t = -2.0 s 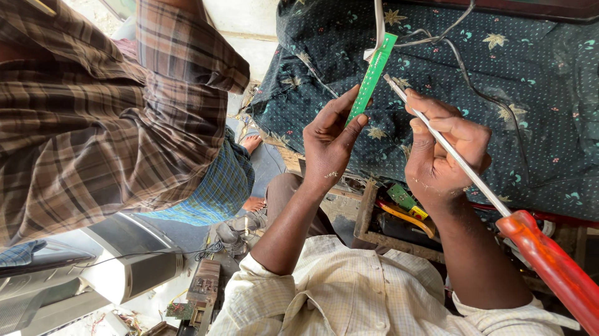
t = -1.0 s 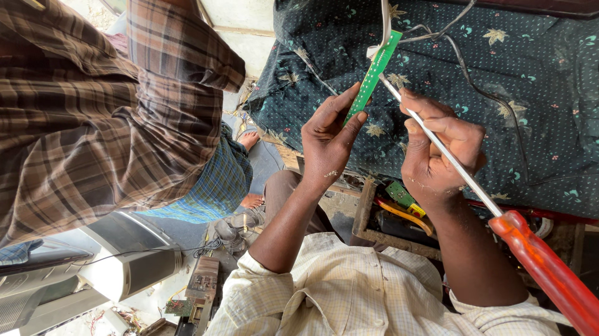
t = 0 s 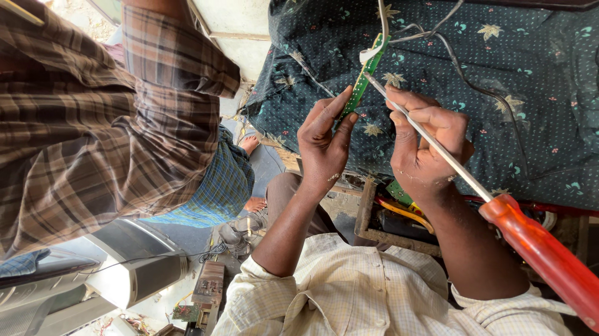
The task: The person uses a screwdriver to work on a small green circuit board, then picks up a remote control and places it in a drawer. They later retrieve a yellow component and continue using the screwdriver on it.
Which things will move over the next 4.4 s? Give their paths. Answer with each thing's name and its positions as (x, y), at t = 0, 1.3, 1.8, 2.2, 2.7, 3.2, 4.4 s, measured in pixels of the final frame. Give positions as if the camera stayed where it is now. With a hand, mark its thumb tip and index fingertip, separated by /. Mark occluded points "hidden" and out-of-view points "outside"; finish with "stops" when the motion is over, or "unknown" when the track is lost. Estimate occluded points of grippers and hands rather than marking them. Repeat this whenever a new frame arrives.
green circuit board: (362, 79) (347, 86) (352, 68) (347, 85) (346, 83) (346, 83) (351, 77)
red-handled screwdriver: (487, 196) (454, 211) (449, 206) (453, 203) (458, 206) (467, 198) (494, 180)
left hand: (356, 115)/(350, 88) (338, 120)/(327, 86) (335, 107)/(341, 81) (326, 95)/(339, 89) (333, 98)/(340, 76) (335, 102)/(338, 77) (341, 100)/(341, 75)
right hand: (395, 110)/(419, 111) (375, 121)/(396, 121) (372, 121)/(392, 121) (375, 122)/(392, 120) (376, 118)/(396, 118) (376, 114)/(398, 114) (391, 104)/(411, 104)

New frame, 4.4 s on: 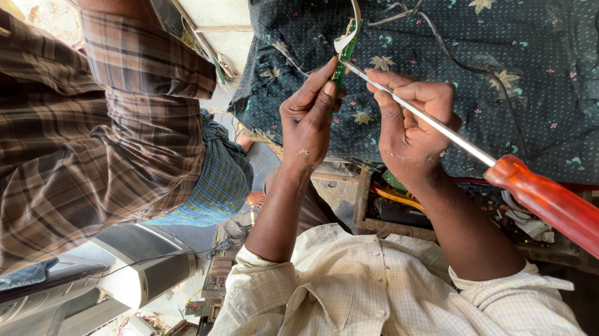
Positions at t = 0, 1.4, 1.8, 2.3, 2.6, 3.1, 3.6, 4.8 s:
green circuit board: (342, 63) (330, 67) (329, 62) (330, 53) (333, 54) stops
red-handled screwdriver: (489, 161) (473, 152) (476, 146) (475, 144) (464, 148) (461, 147) (471, 138) (471, 133)
left hand: (332, 88)/(332, 63) (321, 84)/(322, 61) (320, 81)/(321, 58) (319, 71)/(321, 46) (323, 71)/(325, 45) (324, 74)/(326, 50) stops
right hand: (383, 89)/(403, 89) (372, 89)/(387, 83) (368, 85)/(387, 77) (375, 77)/(397, 76) (366, 83)/(388, 79) (367, 82)/(384, 79) (370, 81)/(386, 78) (370, 78)/(389, 74)

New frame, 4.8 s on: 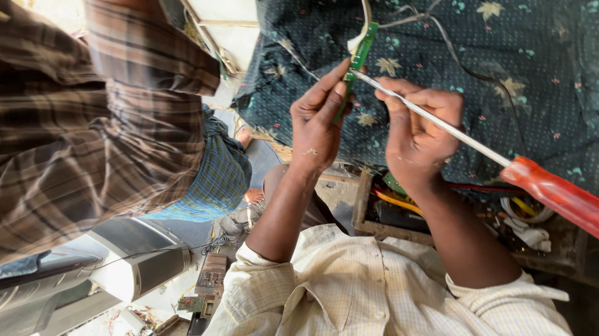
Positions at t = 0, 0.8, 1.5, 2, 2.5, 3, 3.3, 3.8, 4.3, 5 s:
red-handled screwdriver: (504, 162) (480, 185) (487, 175) (498, 163) (508, 157) (500, 156) (488, 159) (494, 174) (482, 170) (482, 166)
right hand: (392, 96)/(414, 93) (385, 108)/(403, 106) (385, 101)/(403, 102) (391, 96)/(409, 95) (395, 97)/(412, 96) (391, 98)/(409, 97) (385, 99)/(401, 96) (396, 99)/(415, 98) (386, 100)/(406, 99) (388, 92)/(408, 90)

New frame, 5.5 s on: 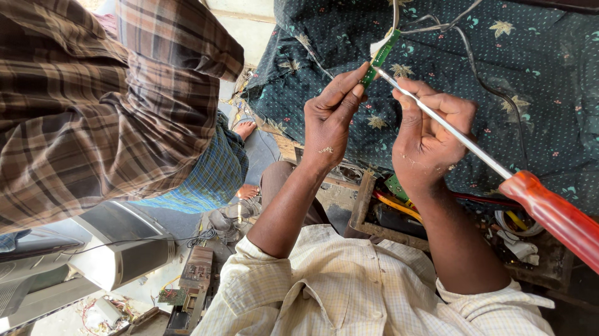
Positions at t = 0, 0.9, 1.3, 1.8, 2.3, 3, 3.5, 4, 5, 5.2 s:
red-handled screwdriver: (506, 175) (525, 164) (519, 182) (496, 190) (483, 193) (500, 176) (503, 174) (481, 196) (462, 188) (486, 174)
right hand: (409, 98)/(428, 97) (415, 94)/(433, 94) (422, 101)/(440, 104) (405, 112)/(426, 112) (398, 113)/(417, 111) (401, 107)/(419, 104) (403, 105)/(422, 103) (399, 119)/(419, 121) (385, 112)/(402, 113) (392, 108)/(408, 106)

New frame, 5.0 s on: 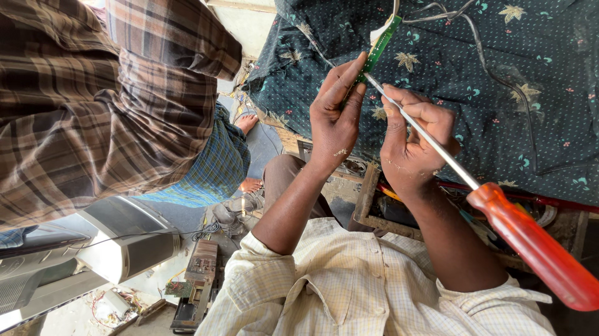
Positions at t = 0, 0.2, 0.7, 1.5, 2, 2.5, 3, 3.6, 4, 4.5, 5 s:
green circuit board: (371, 62) (372, 63) (374, 76) hidden hidden hidden hidden hidden hidden hidden hidden
red-handled screwdriver: (475, 186) (501, 171) (554, 169) (466, 222) (435, 184) stops
dark grey remote control: (393, 211) (393, 211) (393, 211) (393, 211) (393, 211) (425, 219) (458, 197) (407, 179) (407, 179) (399, 169) (410, 173)
orange-handled paintbrush: (397, 198) (397, 198) (397, 198) (397, 198) (467, 188) (470, 199) stops
white battery: hidden hidden hidden hidden hidden hidden hidden (409, 186) (409, 187) (408, 188) (447, 176)
left hand: (364, 87)/(364, 60) (363, 86)/(365, 62) (368, 87)/(368, 67) (321, 88)/(306, 88) (337, 110)/(314, 91) (386, 208)/(412, 197) (432, 226)/(428, 165) (387, 166)/(415, 182) (392, 169)/(414, 180) (381, 156)/(415, 165) (387, 157)/(423, 175)
right hand: (391, 104)/(409, 106) (399, 100)/(416, 97) (430, 99)/(452, 100) (491, 239)/(499, 232) (458, 214)/(465, 207) (435, 231)/(439, 213) (447, 209)/(468, 198) (421, 191)/(425, 178) (414, 180)/(421, 176) (398, 191)/(421, 196) (458, 173)/(470, 173)

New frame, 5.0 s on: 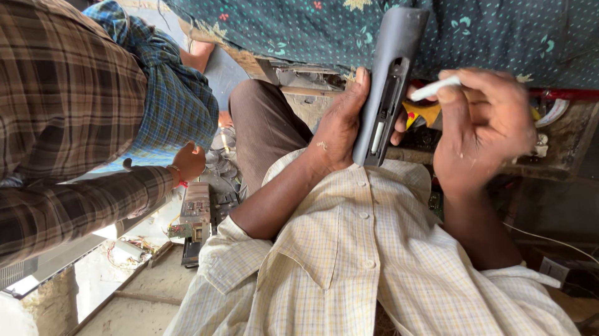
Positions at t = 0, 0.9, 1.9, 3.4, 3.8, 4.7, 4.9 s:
dark grey remote control: (388, 88) (388, 90) (381, 104) (315, 154) (290, 181) outside outside
left hand: (357, 72)/(404, 89) (359, 83)/(386, 97) (364, 85)/(389, 67) (350, 134)/(330, 105) (291, 128)/(286, 81) outside outside
right hand: (448, 83)/(465, 82) (375, 95)/(389, 78) (398, 99)/(386, 93) (425, 137)/(431, 122) (416, 151)/(422, 141) (413, 122)/(416, 116) (407, 111)/(410, 106)

